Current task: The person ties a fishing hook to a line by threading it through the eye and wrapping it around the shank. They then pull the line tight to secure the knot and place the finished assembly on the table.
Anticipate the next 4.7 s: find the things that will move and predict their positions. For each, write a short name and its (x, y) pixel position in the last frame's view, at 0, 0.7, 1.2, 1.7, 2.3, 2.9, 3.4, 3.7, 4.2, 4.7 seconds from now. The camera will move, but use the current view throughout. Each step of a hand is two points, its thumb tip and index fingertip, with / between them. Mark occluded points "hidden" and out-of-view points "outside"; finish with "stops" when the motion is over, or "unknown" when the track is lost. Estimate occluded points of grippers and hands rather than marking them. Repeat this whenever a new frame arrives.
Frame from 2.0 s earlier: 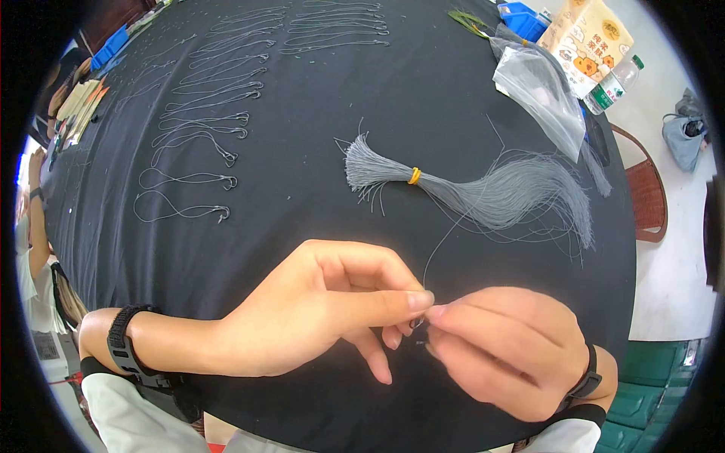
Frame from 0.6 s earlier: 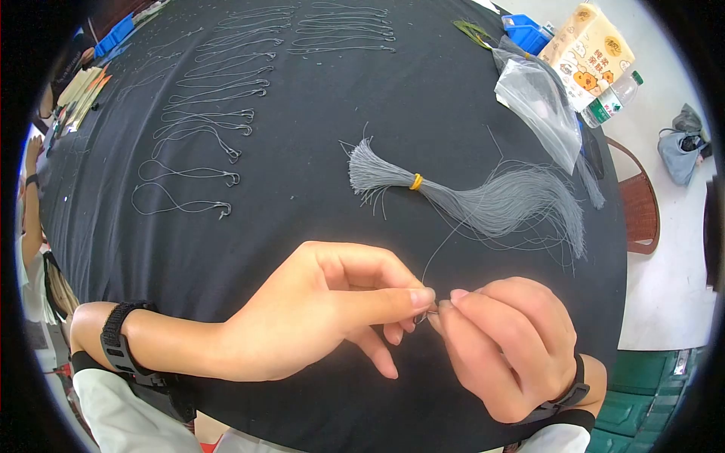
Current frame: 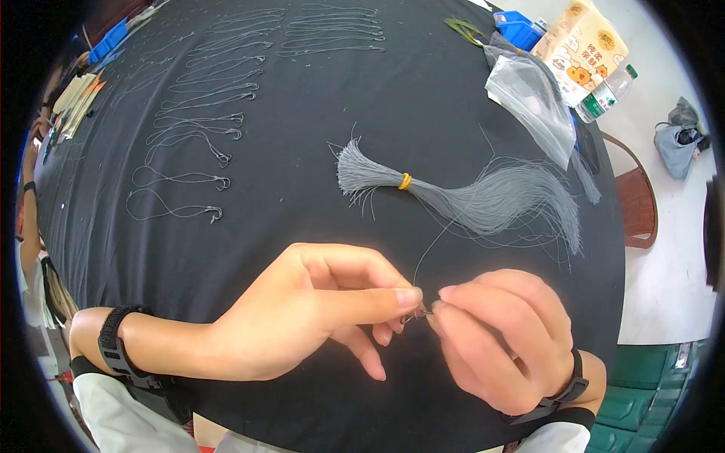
gray fishing line strand: (429, 248) (428, 248) (427, 249) (429, 248) (431, 247) (427, 249) (424, 249) (428, 245) (423, 259) (478, 247)
small metal fishing hook: (407, 318) (408, 322) (407, 322) (407, 324) (407, 327) (402, 330) (395, 327) hidden hidden hidden
right hand: (447, 328)/(451, 304) (445, 335)/(442, 303) (446, 327)/(441, 305) (443, 322)/(442, 314) (444, 319)/(439, 309) (437, 349)/(430, 316) (429, 346)/(420, 329) (453, 311)/(451, 297) (438, 313)/(444, 263) (471, 320)/(460, 317)

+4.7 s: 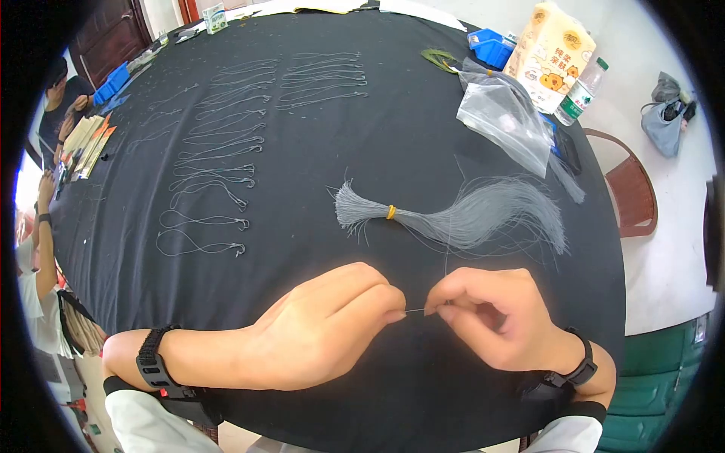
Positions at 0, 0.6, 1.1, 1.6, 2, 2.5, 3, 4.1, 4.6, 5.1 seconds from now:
gray fishing line strand: (446, 256) (446, 269) (439, 269) (441, 271) stops
small metal fishing hook: hidden (418, 328) (417, 326) (417, 328) (413, 330) (404, 330) (411, 332) (411, 334) hidden hidden
left hand: (385, 318)/(398, 310) (394, 330)/(406, 313) (395, 325)/(403, 313) (395, 331)/(411, 315) (393, 335)/(404, 325) (394, 325)/(400, 317) (390, 339)/(408, 324) (387, 334)/(400, 328) (387, 325)/(398, 320) (389, 331)/(407, 328)
right hand: (450, 315)/(438, 312) (429, 330)/(420, 319) (429, 329)/(422, 323) (432, 329)/(422, 321) (427, 337)/(418, 322) (430, 340)/(421, 327) (430, 337)/(424, 328) (421, 336)/(416, 334) (422, 336)/(409, 337) (429, 342)/(408, 328)

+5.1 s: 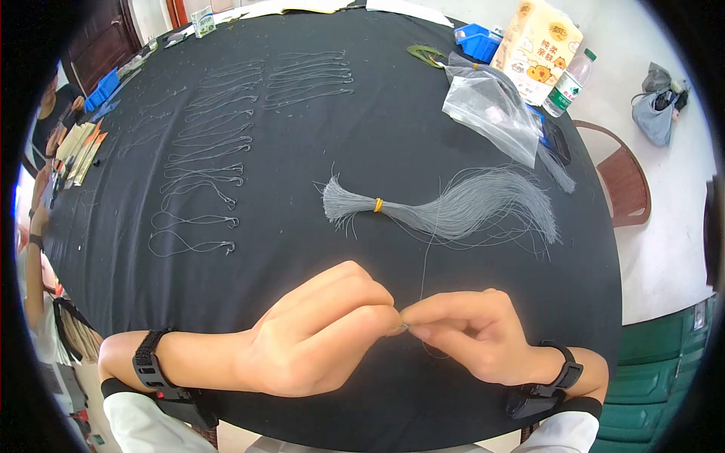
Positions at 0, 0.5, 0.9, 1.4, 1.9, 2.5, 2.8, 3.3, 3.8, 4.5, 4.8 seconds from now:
gray fishing line strand: (425, 265) (427, 265) (429, 262) (429, 262) (427, 262) (428, 263) (428, 257) (450, 259) (446, 309) (504, 294) (413, 307)
small metal fishing hook: hidden hidden hidden hidden hidden hidden (400, 319) (399, 344) (398, 364) stops
left hand: (376, 323)/(393, 319) (368, 318)/(393, 318) (367, 318)/(389, 316) (374, 323)/(391, 319) (389, 331)/(398, 317) (366, 324)/(389, 317) (368, 319)/(388, 313) (367, 380)/(381, 365) (366, 275)/(369, 249) (361, 277)/(381, 264) (353, 283)/(371, 267)
right hand: (418, 333)/(396, 319) (425, 335)/(397, 322) (433, 331)/(409, 322) (420, 339)/(407, 326) (416, 334)/(407, 318) (424, 335)/(408, 324) (436, 296)/(434, 286) (499, 170)/(474, 167) (486, 269)/(465, 230) (499, 240)/(488, 228) (398, 298)/(401, 233)

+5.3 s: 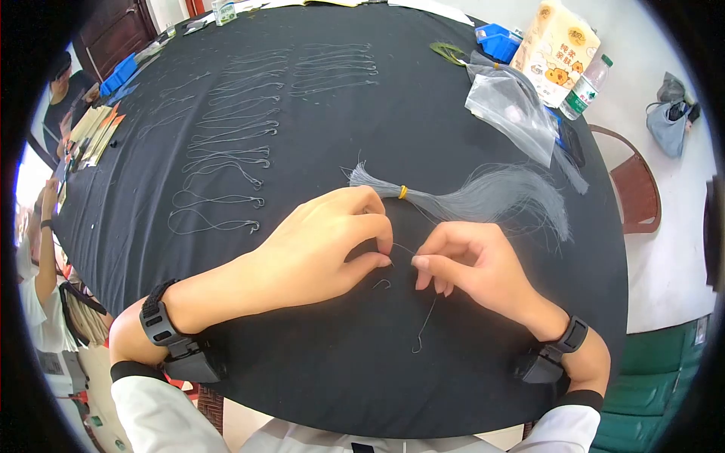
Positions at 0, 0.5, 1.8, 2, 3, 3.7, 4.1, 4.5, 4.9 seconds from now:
gray fishing line strand: (435, 299) (434, 303) (434, 308) (437, 301) (435, 303) (444, 232) (445, 234) (434, 300) (435, 300)
left hand: (377, 263)/(380, 246) (391, 261)/(396, 250) (394, 271)/(409, 263) (393, 270)/(407, 262) stops
right hand: (421, 260)/(418, 269) (419, 263)/(411, 265) (425, 277)/(423, 274) stops

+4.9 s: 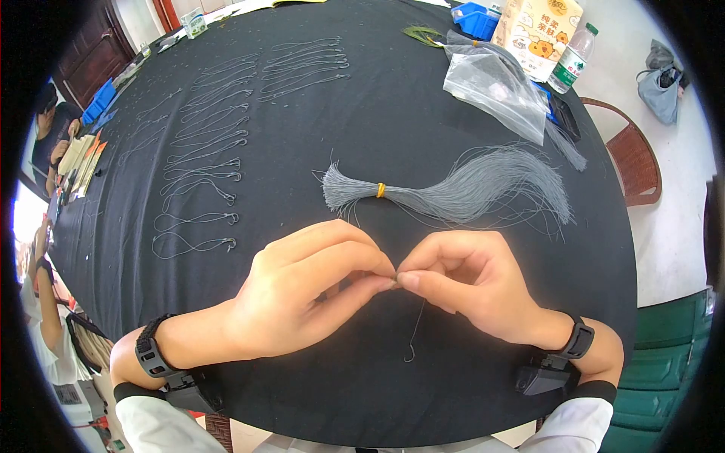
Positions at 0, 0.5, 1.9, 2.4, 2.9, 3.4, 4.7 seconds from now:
gray fishing line strand: (423, 308) (424, 304) (424, 298) (460, 256) (440, 257) (434, 256) (430, 257)
small metal fishing hook: (410, 354) (410, 354) (410, 354) (410, 354) (413, 353) (415, 347) (449, 315)
small metal fishing hook: (395, 280) (386, 270) (391, 266) (377, 238) hidden hidden hidden
left hand: (375, 281)/(383, 266) (359, 275)/(378, 263) (367, 275)/(380, 262) (362, 246)/(367, 238) (360, 233)/(368, 229) stops
right hand: (407, 280)/(399, 285) (405, 276)/(398, 279) (415, 262)/(405, 256) (423, 355)/(434, 342) (426, 356)/(437, 342) (432, 351)/(435, 342) (482, 296)/(483, 285)

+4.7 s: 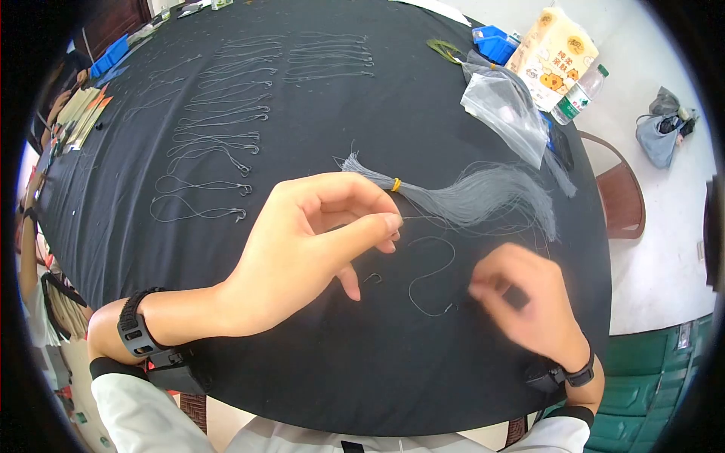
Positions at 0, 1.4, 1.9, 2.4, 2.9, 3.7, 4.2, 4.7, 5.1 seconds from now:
gray fishing line strand: (451, 247) (442, 282) (436, 148) (422, 141) (440, 127) (394, 309) (448, 278) stops
small metal fishing hook: hidden (411, 183) (367, 113) (351, 95) (340, 79) hidden hidden (437, 282) (436, 282)
left hand: (394, 220)/(395, 220) (379, 171)/(398, 180) (332, 99)/(363, 106) (322, 81)/(350, 93) (304, 58)/(338, 77) (403, 208)/(411, 212) (428, 278)/(434, 276) (426, 282)/(426, 276) (430, 277)/(430, 270)
right hand: (479, 293)/(483, 283) (491, 312)/(485, 273) (496, 255)/(493, 240) (509, 246)/(501, 228) (526, 241)/(521, 220) (447, 342)/(439, 314) (443, 314)/(451, 307) (443, 323)/(442, 300) (450, 318)/(448, 289)

